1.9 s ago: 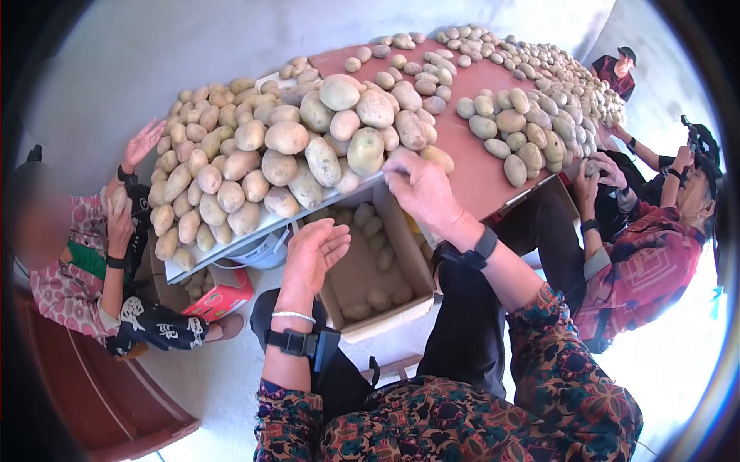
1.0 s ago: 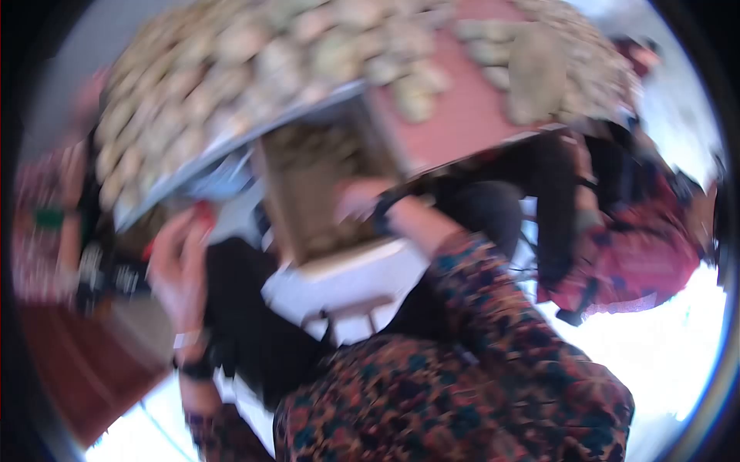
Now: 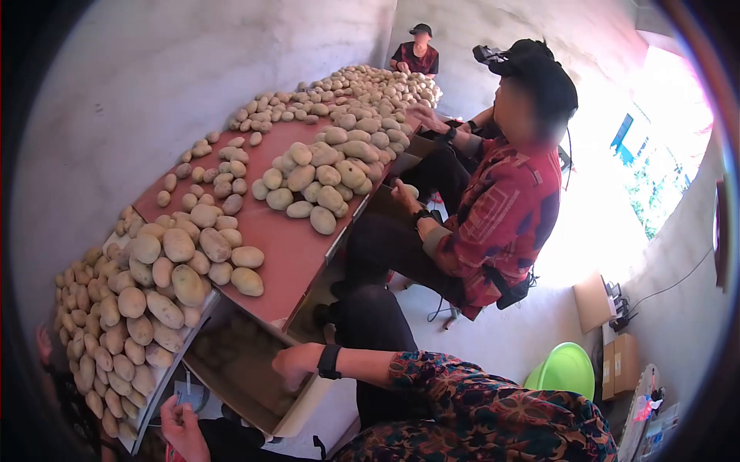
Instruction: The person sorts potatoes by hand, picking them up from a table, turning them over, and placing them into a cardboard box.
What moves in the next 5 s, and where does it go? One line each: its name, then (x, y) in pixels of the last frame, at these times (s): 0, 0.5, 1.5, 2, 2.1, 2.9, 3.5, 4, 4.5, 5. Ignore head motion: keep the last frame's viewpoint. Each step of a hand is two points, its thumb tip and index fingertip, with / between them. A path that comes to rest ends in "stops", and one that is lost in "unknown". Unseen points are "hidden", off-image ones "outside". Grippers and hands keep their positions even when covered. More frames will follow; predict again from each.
left hand: (183, 408)/(173, 398) (178, 415)/(168, 405) (178, 430)/(166, 423) (172, 438)/(165, 430) (172, 440)/(166, 431) (178, 433)/(172, 426) (173, 437)/(168, 434) (177, 435)/(171, 431) (180, 432)/(173, 428) (177, 438)/(173, 435)
right hand: (298, 386)/(293, 376) (292, 391)/(286, 378) (278, 401)/(275, 390) (279, 401)/(280, 395) (285, 408)/(286, 400) (296, 391)/(292, 379) (297, 372)/(294, 359) (298, 371)/(296, 359) (297, 368)/(297, 357) (235, 379)/(241, 379)

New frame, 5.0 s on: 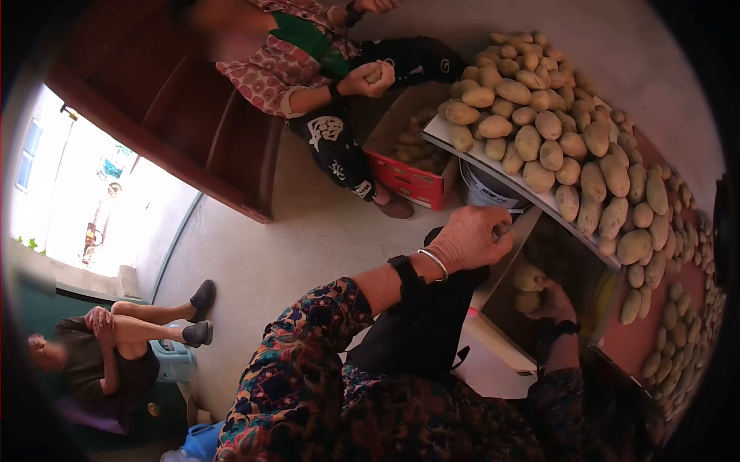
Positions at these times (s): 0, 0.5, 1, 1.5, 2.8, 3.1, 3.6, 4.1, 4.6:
large oval tan potato: (527, 301) (527, 323) (512, 304) (494, 282) (585, 163) (579, 167) stops
plump pale greenish potato: (528, 278) (559, 305) (529, 359) (553, 352) (568, 336) (579, 337) (516, 322) (555, 238) (607, 161)
left hand: (507, 234)/(504, 224) (518, 339)/(536, 287) (493, 377)/(499, 340) (501, 288)/(504, 269) (589, 187)/(584, 136) (575, 365)/(590, 326) (524, 327)/(513, 318) (569, 243)/(561, 218) (616, 189)/(612, 140)
right hand: (539, 280)/(530, 278) (576, 334)/(559, 293) (547, 373)/(536, 344) (575, 355)/(566, 336) (585, 339)/(574, 312) (585, 332)/(576, 311) (557, 343)/(531, 324) (569, 348)/(553, 326) (576, 365)/(559, 338)

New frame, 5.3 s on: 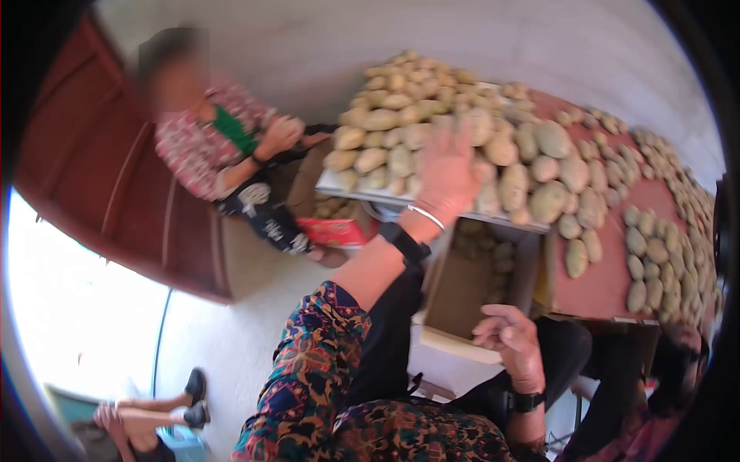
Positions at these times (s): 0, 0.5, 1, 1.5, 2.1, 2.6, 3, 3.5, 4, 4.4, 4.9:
left hand: (479, 168)/(464, 119) (395, 271)/(381, 235) (375, 263)/(372, 248) (361, 262)/(358, 250) (369, 262)/(368, 252) (369, 259)/(372, 255) (369, 256)/(370, 253) (373, 254)/(374, 254) (376, 254)/(379, 254) (382, 254)/(383, 257) (385, 256)/(388, 254)
right hand: (507, 330)/(488, 308) (483, 314)/(476, 302) (463, 267)/(463, 259) (480, 302)/(485, 298) (486, 313)/(492, 308) (481, 313)/(488, 309) (492, 256)/(505, 249) (484, 263)/(495, 258) (476, 269)/(477, 259) (491, 277)/(493, 278) (454, 271)/(457, 258)

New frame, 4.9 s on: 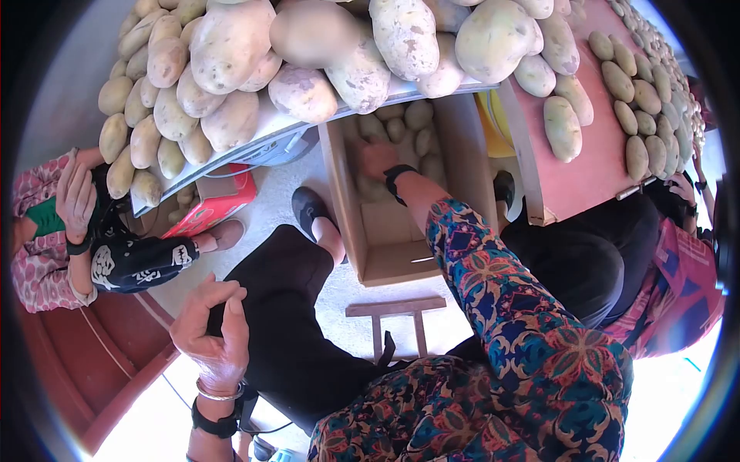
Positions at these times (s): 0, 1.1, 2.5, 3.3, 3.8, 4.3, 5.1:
large oblong pale potato: hidden (359, 185) (308, 119) (275, 113) (277, 103) (302, 168) (279, 226)
long tan potato: hidden hidden hidden hidden hidden (429, 187) (364, 182)
oval pale potato: hidden hidden hidden hidden hidden (437, 222) outside
left hand: (231, 299)/(233, 290) (398, 234)/(361, 133) (305, 134)/(343, 78) (265, 119)/(319, 67) (263, 95)/(321, 61) (258, 139)/(312, 114) (192, 197)/(285, 141)
right hand: (362, 165)/(358, 145) (411, 132)/(375, 189) unknown

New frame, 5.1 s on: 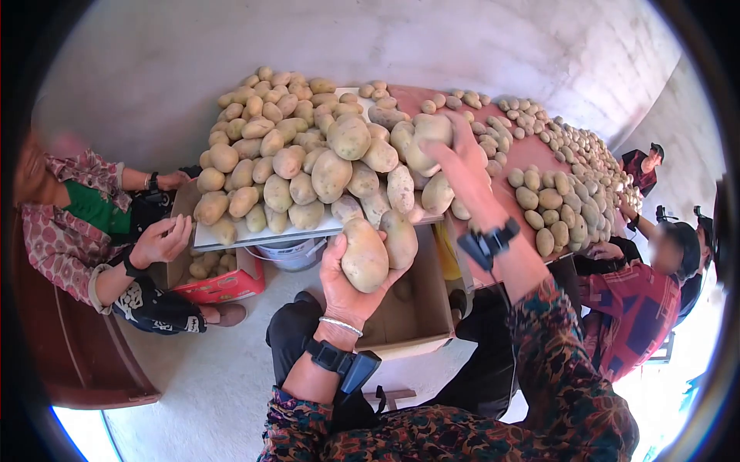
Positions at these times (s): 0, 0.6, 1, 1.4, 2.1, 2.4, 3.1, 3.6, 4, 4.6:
large oblong pale potato: (364, 254) (349, 243) (360, 248) (359, 248) (349, 242) (347, 243) (348, 242) (397, 248) (463, 256) (518, 216)
long tan potato: (398, 239) (382, 221) (395, 219) (400, 118) (354, 114) (361, 113) (361, 113) (361, 113) (361, 113) hidden
oval pale potato: (431, 136) (395, 128) stops
left hand: (333, 234)/(370, 226) (315, 226)/(349, 213) (324, 231)/(362, 215) (338, 224)/(366, 224) (333, 221)/(356, 224) (330, 222)/(352, 224) (320, 223)/(350, 219) (356, 234)/(393, 227) (392, 246)/(414, 242) (350, 321)/(329, 290)
right hand: (430, 140)/(439, 119) (408, 135)/(409, 126) (397, 228)/(397, 191) (412, 101)/(412, 93) (352, 105)/(362, 102) (363, 107)/(362, 107) (369, 93)/(365, 88) (395, 269)/(399, 226) (465, 253)/(454, 240) (519, 214)/(512, 196)

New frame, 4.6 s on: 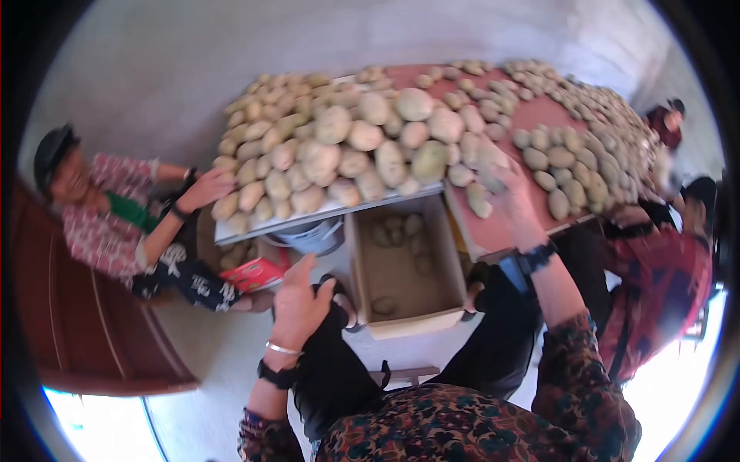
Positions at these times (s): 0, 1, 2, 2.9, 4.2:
large oblong pale potato: (491, 167) (470, 121) stops
left hand: (330, 283)/(311, 256) (313, 262)/(309, 248) (346, 248)/(347, 237) (339, 243)/(341, 230) (373, 257)/(362, 248)
right hand: (495, 167)/(494, 152) (475, 120)/(489, 108) (402, 287)/(407, 283) (380, 258)/(379, 244) (397, 237)/(399, 233)

